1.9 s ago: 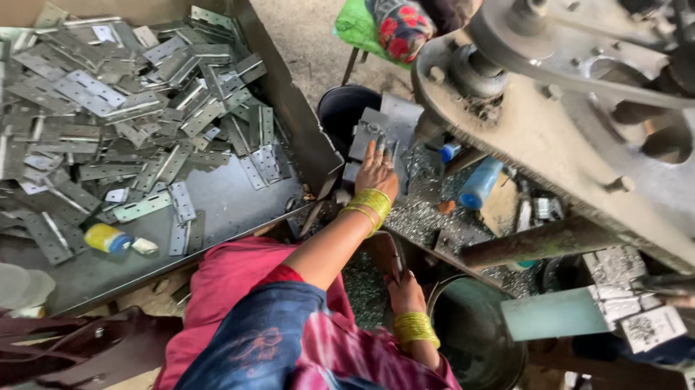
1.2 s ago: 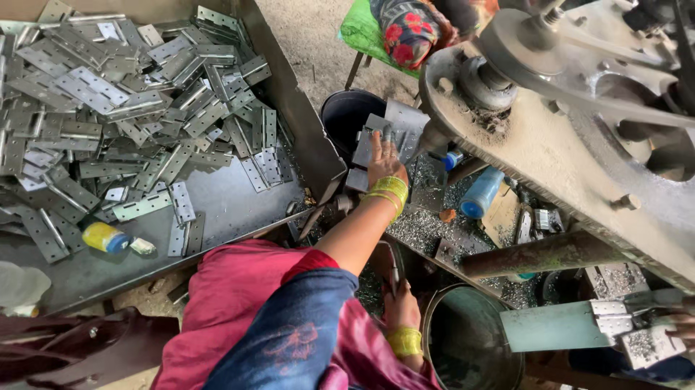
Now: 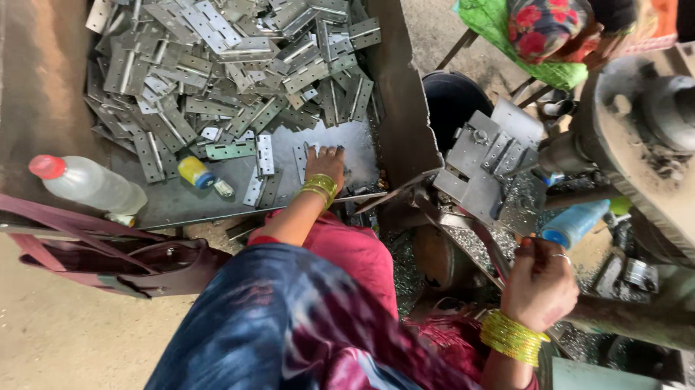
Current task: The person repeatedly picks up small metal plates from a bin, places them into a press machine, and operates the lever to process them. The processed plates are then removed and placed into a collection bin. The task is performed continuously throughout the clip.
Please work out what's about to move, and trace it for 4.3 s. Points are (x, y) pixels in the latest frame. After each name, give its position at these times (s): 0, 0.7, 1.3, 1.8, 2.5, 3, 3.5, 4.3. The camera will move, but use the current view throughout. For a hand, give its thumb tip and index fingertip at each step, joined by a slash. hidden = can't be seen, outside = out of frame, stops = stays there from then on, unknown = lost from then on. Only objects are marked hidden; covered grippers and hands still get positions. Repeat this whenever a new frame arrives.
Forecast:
bent metal machine lever: (495, 256) (484, 254) (473, 246) (452, 260) (435, 273) (439, 273) (481, 254) (457, 248)
steel hinge plate: (329, 158) (479, 186) (475, 179) (476, 168) (483, 143) (488, 136) (521, 170) (468, 167)
left hand: (342, 166)/(341, 148) (463, 200)/(477, 190) (467, 198)/(462, 181) (466, 191)/(463, 176) (470, 173)/(472, 159) (475, 163)/(481, 146) (506, 198)/(509, 192) (464, 196)/(450, 179)
right hand: (526, 241)/(529, 248) (504, 249)/(508, 252) (483, 253)/(488, 252) (443, 274)/(457, 267) (422, 284)/(435, 282) (426, 286)/(439, 287) (496, 253)/(519, 247) (465, 260)/(481, 250)

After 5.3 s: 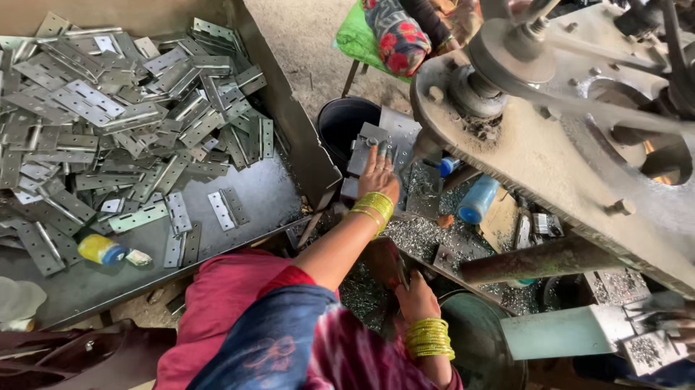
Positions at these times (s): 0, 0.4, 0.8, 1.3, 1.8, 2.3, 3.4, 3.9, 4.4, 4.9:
bent metal machine lever: (402, 268) (400, 269) (396, 269) (396, 246) (383, 249) (390, 301) (372, 286) (376, 286) (380, 286) (387, 278)
steel hinge plate: (390, 156) (388, 151) (378, 157) (373, 148) stops
steel hinge plate: (228, 208) (228, 208) (228, 208) (218, 193) (225, 199) (392, 278) (372, 182) (374, 174) (377, 163) (380, 158)
left hand: (382, 189)/(381, 180) (387, 184)/(383, 172) (388, 188)/(388, 179) (234, 204)/(226, 183) (234, 207)/(235, 200) (371, 286)/(380, 268) (364, 205)/(360, 197) (371, 197)/(369, 183) (374, 186)/(375, 168) (369, 186)/(369, 172)
right hand: (397, 290)/(404, 288) (394, 289)/(405, 286) (386, 295)/(395, 296) (421, 231)/(421, 229) (393, 249)/(402, 246) (402, 289)/(403, 283) (366, 306)/(383, 294) (366, 298)/(379, 297) (371, 295)/(386, 295) (377, 294)/(391, 293)

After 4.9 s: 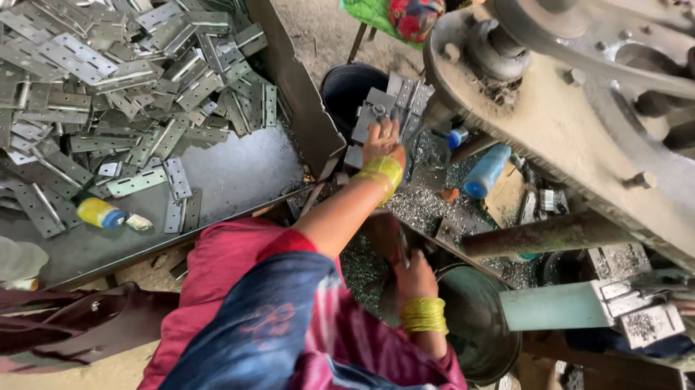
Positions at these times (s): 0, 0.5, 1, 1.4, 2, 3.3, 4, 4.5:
bent metal machine lever: (403, 245) (406, 237) (406, 219) (403, 219) (401, 215) (397, 246) (396, 244) (406, 231)
steel hinge plate: (400, 126) (402, 121) (402, 121) (420, 164) (394, 151) (391, 127) (398, 120) (401, 115)
left hand: (388, 154)/(388, 140) (385, 156)/(387, 133) (384, 157)/(399, 137) (414, 169)/(428, 157) (387, 172)/(385, 160) (384, 147)/(404, 117) (398, 149)/(395, 134) (250, 195)/(258, 185)
right hand: (394, 260)/(406, 259) (410, 248)/(432, 232) (416, 219)/(428, 210) (416, 220)/(427, 212) (406, 223)/(417, 214) (390, 263)/(401, 253) (390, 263)/(401, 258) (432, 231)/(439, 230)

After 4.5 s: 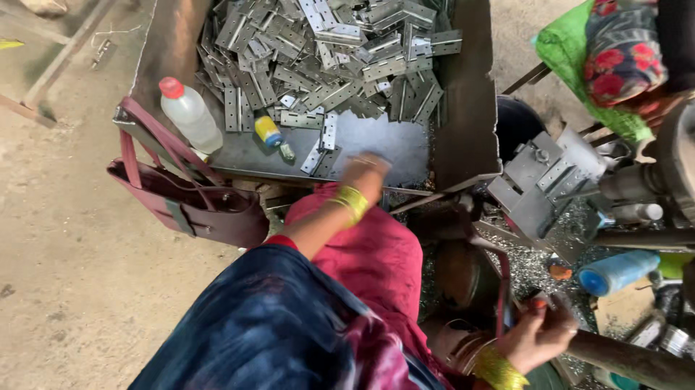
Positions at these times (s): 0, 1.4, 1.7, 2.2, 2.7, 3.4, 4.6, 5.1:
bent metal machine lever: (504, 287) (497, 261) (519, 271) (505, 265) (492, 285) (510, 272) (488, 283) (495, 283)
steel hinge plate: (329, 131) (478, 230) (516, 217) (530, 203) (536, 198) (516, 233) (542, 192) (551, 182)
left hand: (373, 178)/(383, 173) (465, 224)/(474, 218) (513, 240)/(528, 224) (522, 225)/(521, 205) (519, 220)/(521, 207) (512, 243)/(523, 244) (521, 215)/(518, 211) (520, 206)/(520, 199)
right hand: (535, 302)/(542, 306) (487, 266)/(522, 248) (528, 288)/(532, 277) (505, 290)/(519, 274) (479, 302)/(490, 308) (511, 280)/(519, 278) (479, 298)/(490, 305) (478, 293)/(490, 299)

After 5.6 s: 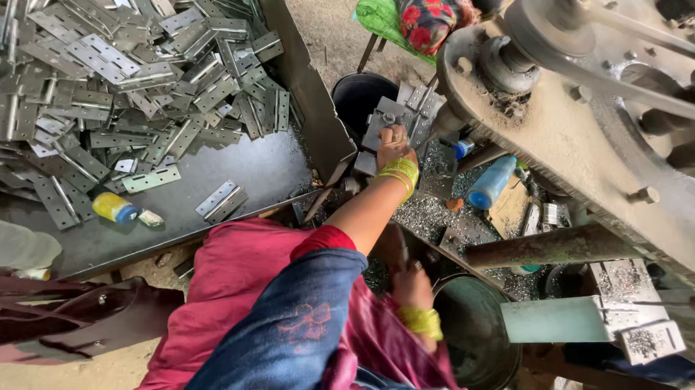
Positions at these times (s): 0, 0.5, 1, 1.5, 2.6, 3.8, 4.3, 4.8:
bent metal machine lever: (403, 251) (411, 249) (411, 234) (405, 228) (400, 248) (407, 249) (404, 223) (413, 225)
steel hinge plate: (221, 203) (221, 203) (234, 187) (357, 195) (400, 162) (407, 134) (404, 137) (406, 151)
left hand: (400, 159)/(394, 152) (267, 188)/(270, 193) (240, 190)/(241, 188) (348, 184)/(350, 173) (388, 189)/(383, 186) (401, 161)/(403, 146) (389, 170)/(392, 156) (424, 168)/(420, 164)
right hand: (399, 270)/(407, 269) (433, 244)/(437, 240) (427, 224)/(432, 223) (415, 231)/(421, 228) (394, 265)/(410, 263) (397, 261)/(410, 261) (417, 231)/(430, 221) (421, 211)/(426, 207)

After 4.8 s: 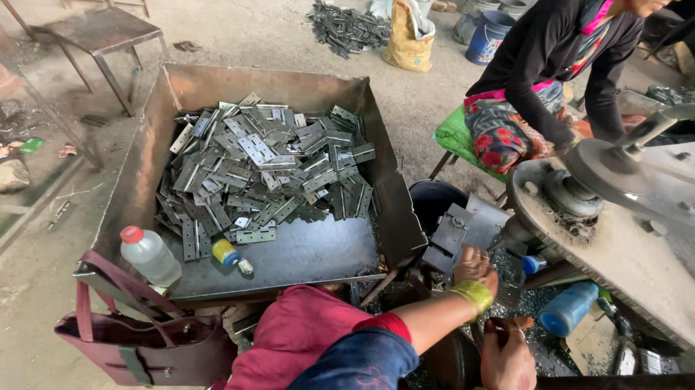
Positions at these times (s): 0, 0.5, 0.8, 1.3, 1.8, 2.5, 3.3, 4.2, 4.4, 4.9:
bent metal machine lever: (478, 336) (474, 334) (471, 332) (457, 368) (450, 378) (468, 365) (465, 361) (494, 351) (483, 345) (472, 350)
steel hinge plate: hidden hidden hidden hidden hidden hidden hidden (326, 189) (336, 239) (354, 244)
left hand: (493, 278)/(489, 273) (470, 283)/(464, 265) (460, 278)/(463, 261) (463, 275)/(470, 257) (463, 278)/(467, 261) (465, 269)/(465, 257) (456, 286)/(467, 278) (322, 208)/(314, 185) (319, 240)/(320, 241) (349, 250)/(351, 244)
right hand: (488, 323)/(494, 319) (478, 341)/(489, 337) (471, 341)/(490, 332) (443, 383)/(458, 366) (444, 384)/(456, 384) (453, 384)/(469, 384) (456, 382)/(465, 385) (531, 345)/(538, 342) (509, 343)/(515, 338) (490, 347)/(495, 342)

